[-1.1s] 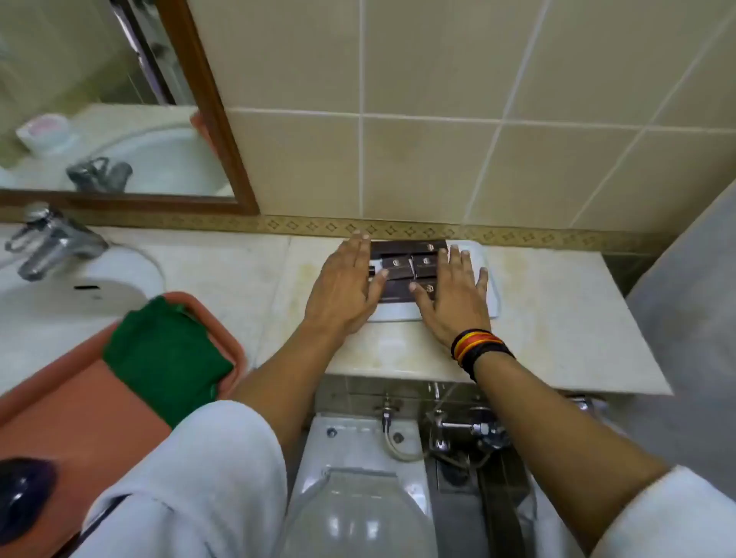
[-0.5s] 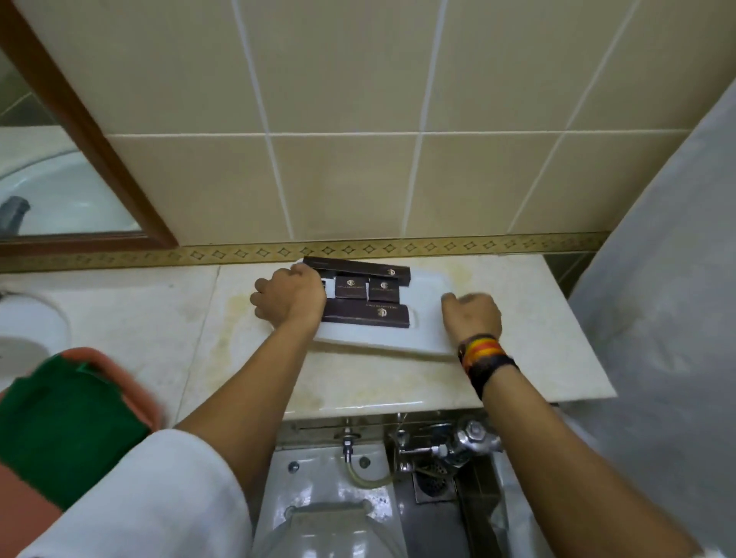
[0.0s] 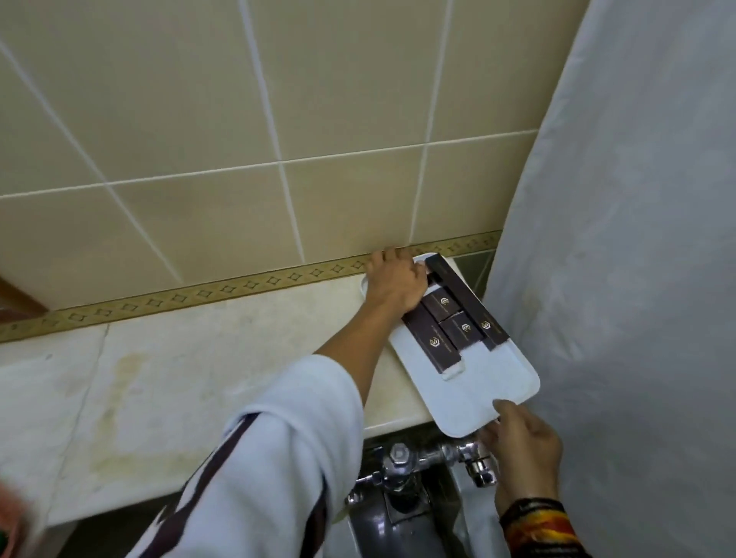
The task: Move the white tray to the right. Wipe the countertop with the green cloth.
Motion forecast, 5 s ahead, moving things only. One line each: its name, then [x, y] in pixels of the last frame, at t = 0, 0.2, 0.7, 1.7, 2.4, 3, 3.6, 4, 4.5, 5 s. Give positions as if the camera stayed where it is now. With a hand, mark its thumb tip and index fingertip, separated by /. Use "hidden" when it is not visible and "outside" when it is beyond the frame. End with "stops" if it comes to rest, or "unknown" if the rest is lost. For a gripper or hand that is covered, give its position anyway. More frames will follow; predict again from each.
white tray with toiletry boxes: [452, 343] [465, 337] [465, 327] stops
green cloth: outside outside outside outside [164, 402] [338, 414] [361, 317] [288, 333] [270, 339] [113, 429]
left hand: [415, 263]/[402, 258] [441, 267]/[429, 257] [368, 291]/[358, 251] outside [113, 400]/[116, 380] [236, 398]/[242, 365] [252, 396]/[261, 361] [253, 390]/[251, 355] [287, 321]/[264, 304] [141, 397]/[99, 392]
right hand: [490, 407]/[481, 411] [500, 399]/[490, 399] [421, 328]/[455, 285] outside [137, 465]/[145, 419] [309, 437]/[337, 395] [336, 305]/[352, 280] [336, 295]/[344, 281] [337, 303]/[351, 285] [334, 306]/[351, 290]

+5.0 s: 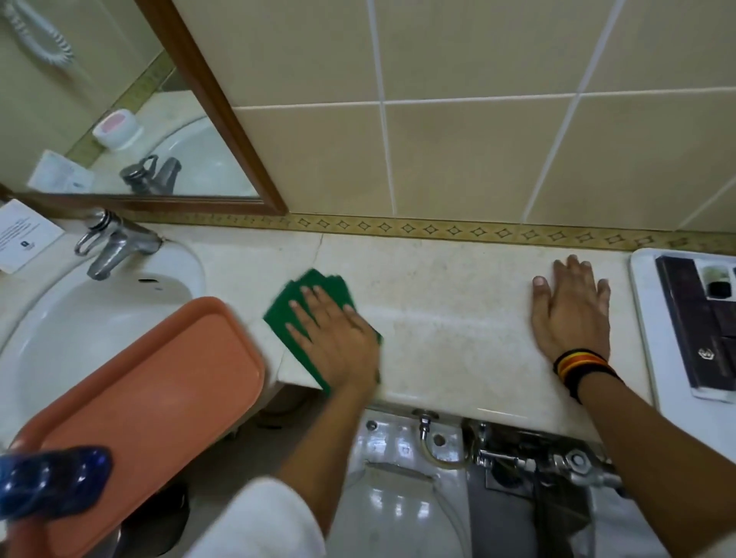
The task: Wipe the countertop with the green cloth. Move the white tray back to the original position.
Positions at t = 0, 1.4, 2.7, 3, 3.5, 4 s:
white tray with toiletry boxes: [701, 351] [701, 351] [492, 300] [446, 294] [435, 297] [435, 297]
green cloth: [320, 328] [292, 285] [292, 285] [292, 285] [296, 281] [221, 305]
left hand: [346, 310]/[314, 294] [516, 264]/[512, 252] [383, 271]/[380, 288] [343, 283]/[345, 302] [277, 249]/[272, 252] [186, 275]/[185, 271]
right hand: [545, 280]/[564, 265] [717, 467]/outside [594, 322]/[601, 317] [548, 306]/[548, 296] [283, 309]/[298, 288] [227, 345]/[220, 309]

